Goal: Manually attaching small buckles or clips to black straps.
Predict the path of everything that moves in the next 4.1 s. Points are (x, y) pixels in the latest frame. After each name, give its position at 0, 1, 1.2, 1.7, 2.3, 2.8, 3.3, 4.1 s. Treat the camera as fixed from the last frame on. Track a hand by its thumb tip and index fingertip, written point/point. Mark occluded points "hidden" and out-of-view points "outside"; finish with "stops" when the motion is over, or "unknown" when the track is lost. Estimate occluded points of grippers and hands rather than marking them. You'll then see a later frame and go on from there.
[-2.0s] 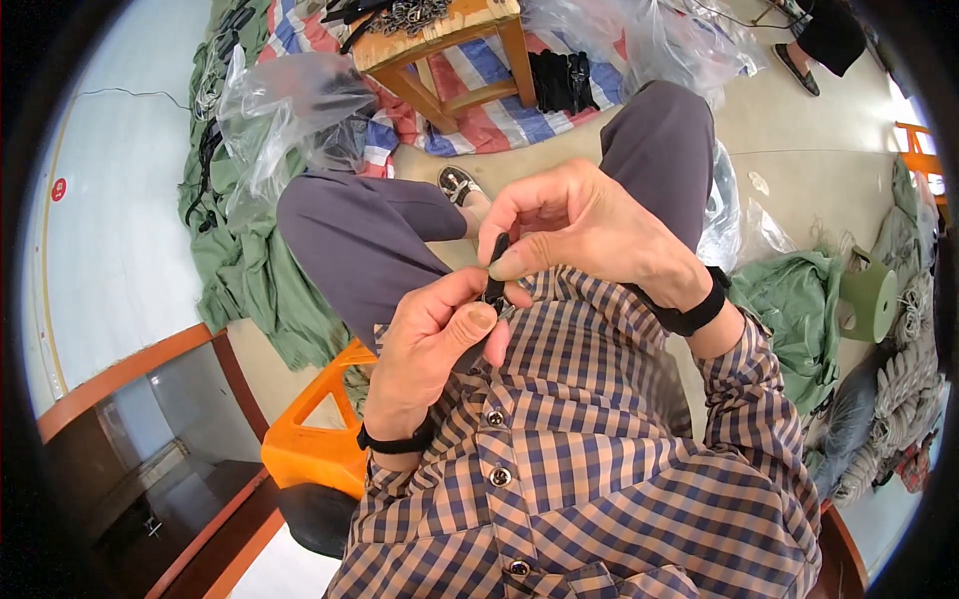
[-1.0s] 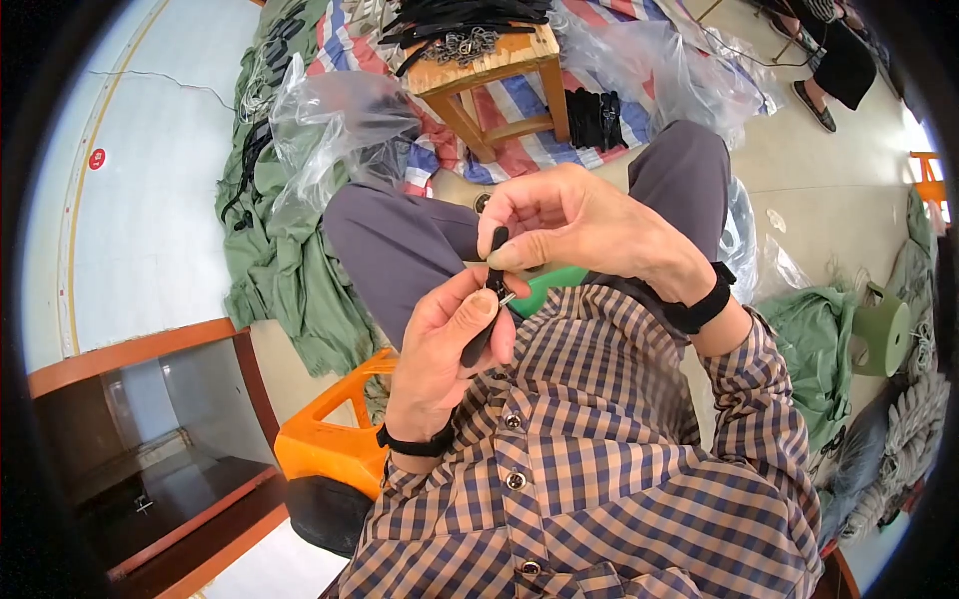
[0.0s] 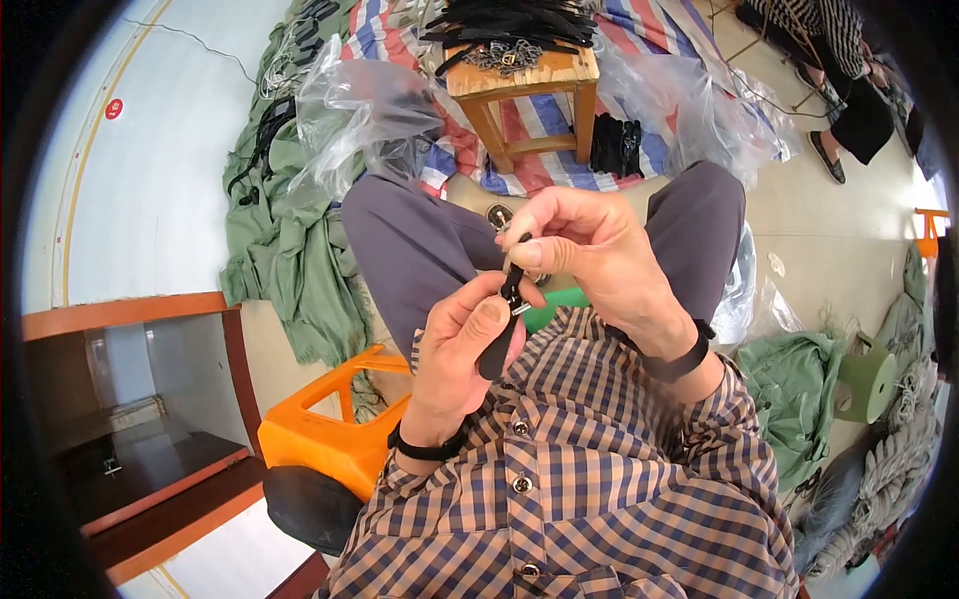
black strap: (508, 299) (506, 298) (507, 299) (519, 303) (536, 301) (553, 298) (567, 331) (563, 343)
small metal buckle: (515, 302) (512, 291) (512, 287) (520, 289) (539, 289) (550, 299) (565, 335) (562, 347)
left hand: (487, 303)/(526, 284) (490, 283)/(525, 281) (493, 281)/(529, 285) (506, 285)/(537, 282) (524, 291)/(557, 281) (549, 303)/(546, 288) (548, 323)/(556, 300) (561, 341)/(553, 335)
right hand: (521, 250)/(515, 247) (533, 273)/(525, 254) (534, 273)/(525, 256) (552, 303)/(538, 288) (562, 300)/(555, 274) (567, 306)/(566, 287) (580, 344)/(575, 322) (591, 366)/(574, 344)

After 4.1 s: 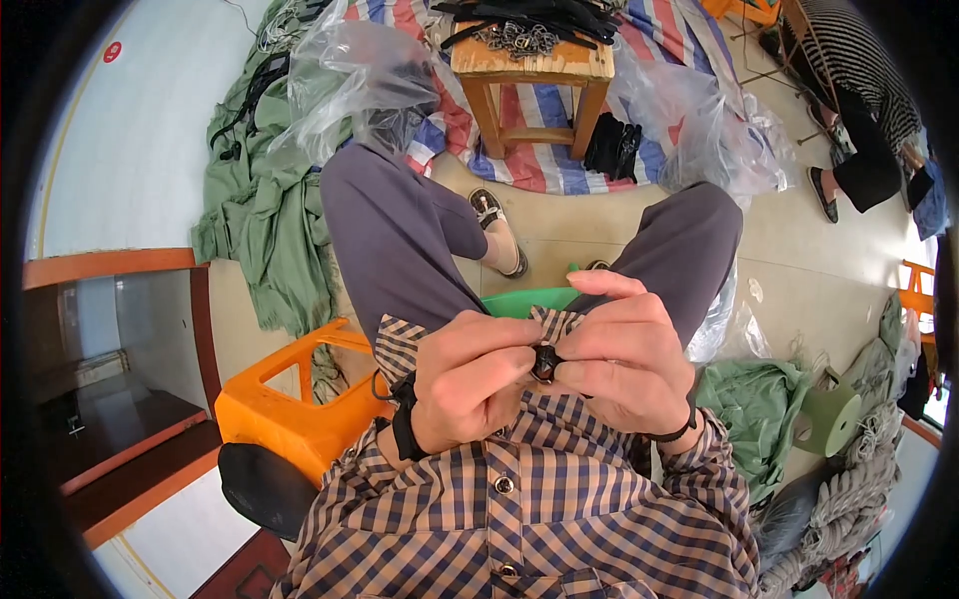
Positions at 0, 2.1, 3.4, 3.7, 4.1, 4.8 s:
black strap: (545, 361) (544, 307) (531, 303) (519, 305) (504, 293) (440, 309)
small metal buckle: (544, 365) (539, 322) hidden hidden (503, 312) (449, 325)
left hand: (542, 357)/(536, 351) (523, 317)/(523, 304) (521, 331)/(516, 326) (516, 328)/(512, 324) (499, 317)/(505, 320) (441, 326)/(450, 338)
right hand: (571, 389)/(560, 367) (557, 289)/(545, 297) (542, 266)/(539, 294) (510, 257)/(519, 296) (497, 241)/(507, 276) (409, 258)/(446, 301)

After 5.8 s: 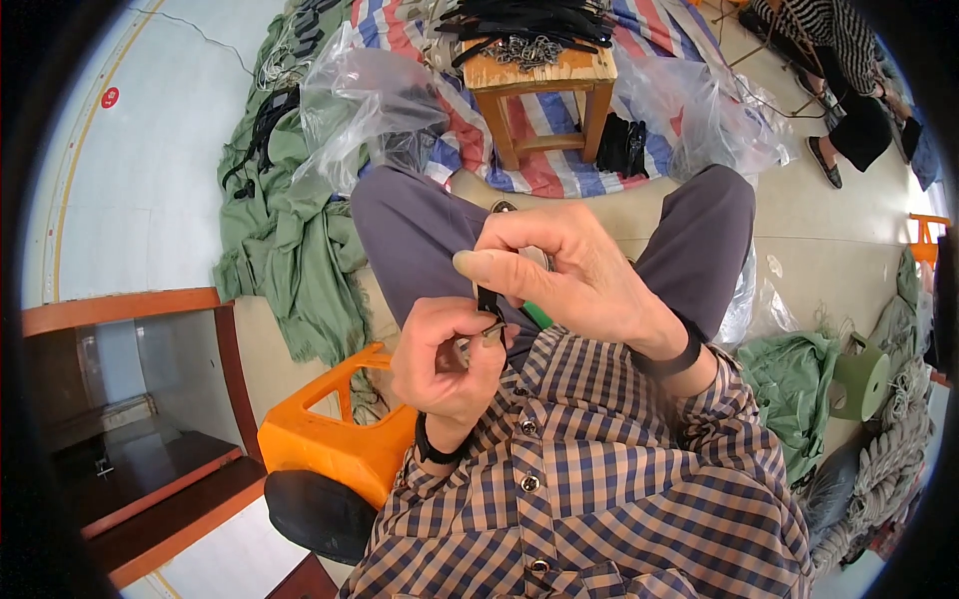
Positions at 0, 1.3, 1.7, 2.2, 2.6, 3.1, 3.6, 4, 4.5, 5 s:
black strap: (487, 302) (531, 278) (529, 269) (515, 253) (536, 263) (546, 273) (535, 255) (521, 257) (546, 266) (543, 255)
small metal buckle: (493, 325) (530, 281) (539, 286) (524, 280) (531, 296) (538, 295) (530, 279) (530, 273) (548, 277) (538, 275)
left hand: (490, 324)/(479, 316) (524, 302)/(506, 298) (547, 295)/(551, 300) (535, 289)/(533, 289) (528, 292)/(526, 258) (531, 285)/(535, 258) (528, 283)/(528, 258) (527, 288)/(526, 272) (547, 288)/(550, 289) (533, 282)/(554, 287)
right hand: (473, 268)/(496, 289) (551, 263)/(543, 249) (560, 267)/(554, 252) (562, 269)/(550, 273) (555, 292)/(549, 295) (549, 301)/(547, 299) (549, 284)/(545, 267) (540, 284)/(537, 261) (553, 247)/(548, 251) (559, 232)/(548, 254)

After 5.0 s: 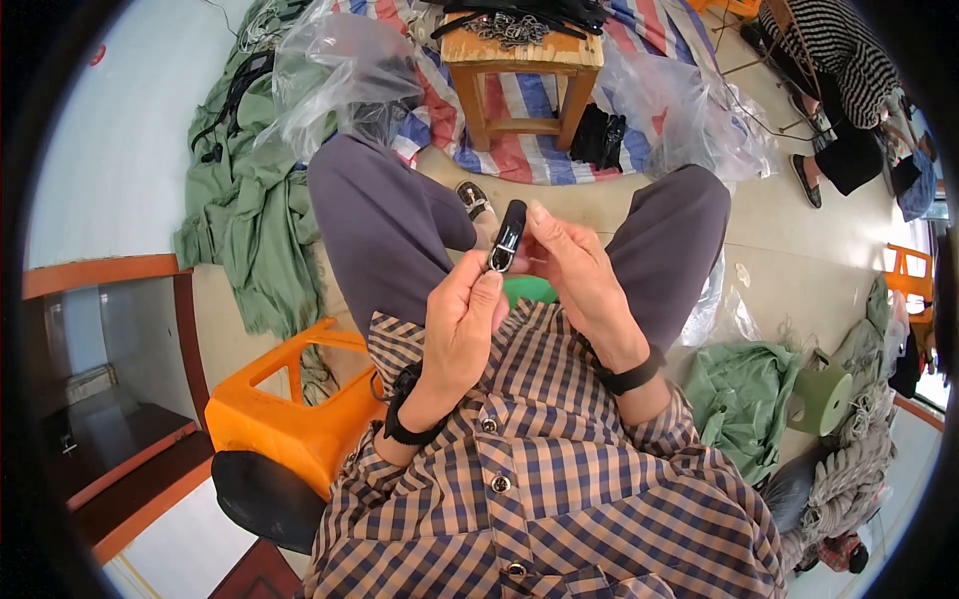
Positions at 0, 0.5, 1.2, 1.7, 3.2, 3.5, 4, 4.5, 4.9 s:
black strap: (508, 237) (490, 233) (636, 164) (608, 142) hidden hidden hidden hidden hidden
black strap: hidden hidden hidden hidden hidden (594, 72) (569, 123) (498, 266) (534, 188)
left hand: (495, 265)/(517, 272) (487, 274)/(502, 275) (495, 286)/(500, 281) (494, 267)/(487, 272) (501, 257)/(505, 259) (500, 261)/(500, 265) (490, 252)/(487, 224) (474, 293)/(481, 291) (494, 254)/(525, 259)
right hand: (528, 214)/(514, 237) (495, 230)/(491, 255) (650, 144)/(643, 158) (611, 129)/(609, 140) (569, 96)/(573, 94) (598, 74)/(596, 71) (590, 257)/(583, 247) (542, 234)/(514, 243) (587, 137)/(573, 126)

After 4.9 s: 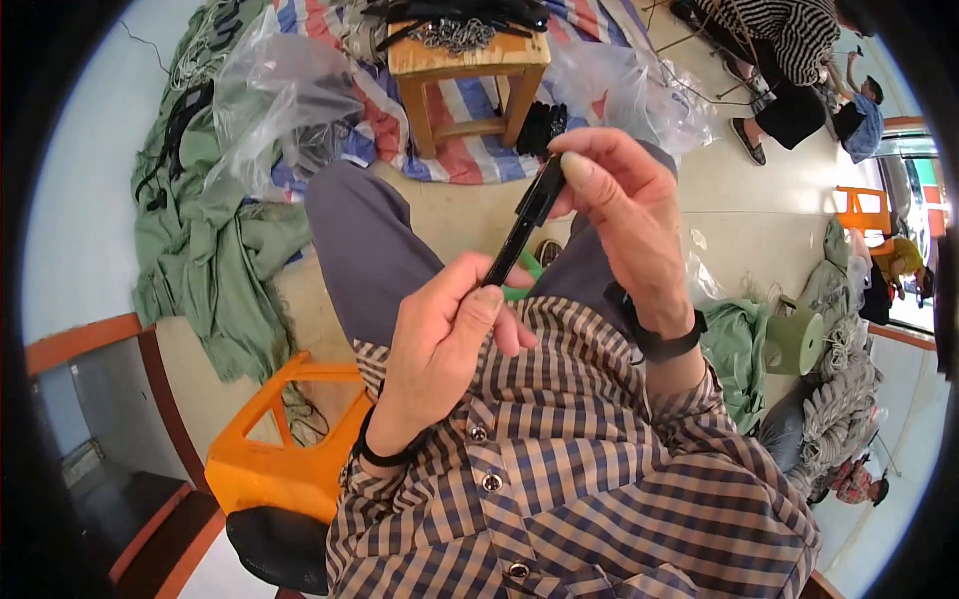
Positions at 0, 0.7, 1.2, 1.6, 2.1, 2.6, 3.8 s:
black strap: (526, 220) (534, 240) (564, 283) (558, 292) (539, 276) (517, 239) (436, 221)
left hand: (494, 290)/(520, 287) (520, 253)/(521, 237) (549, 280)/(557, 270) (547, 303)/(548, 299) (526, 286)/(523, 279) (505, 259)/(507, 242) (428, 239)/(430, 225)
right hand: (578, 167)/(559, 153) (558, 225)/(551, 222) (607, 276)/(592, 267) (582, 278)/(564, 268) (558, 276)/(548, 267) (558, 171)/(547, 175) (501, 60)/(507, 51)

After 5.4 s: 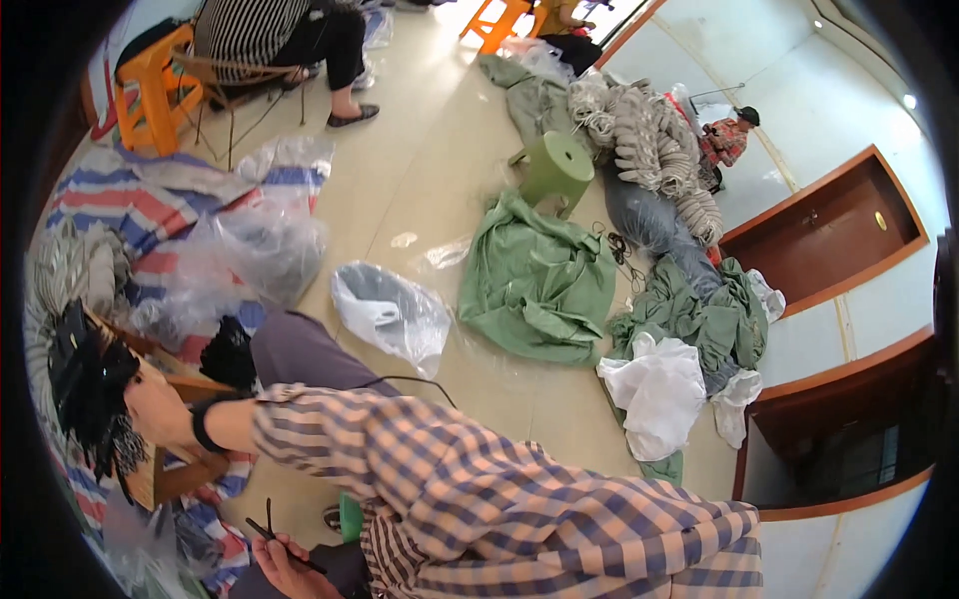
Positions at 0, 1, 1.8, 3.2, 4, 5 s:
black strap: (279, 544) (283, 541) (329, 554) (333, 547) (336, 559) (340, 562)
small metal buckle: hidden (294, 534) (323, 550) (322, 513) (334, 553) (342, 563)
left hand: (274, 541)/(274, 527) (303, 549)/(278, 540) (319, 555)/(301, 531) (329, 557)/(328, 546) (345, 546)/(311, 543) (349, 548)/(331, 556)
right hand: (162, 403)/(166, 402) (306, 536)/(311, 533) (324, 539)/(325, 535) (315, 497)/(327, 510) (322, 532)/(334, 541) (329, 533)/(340, 528)

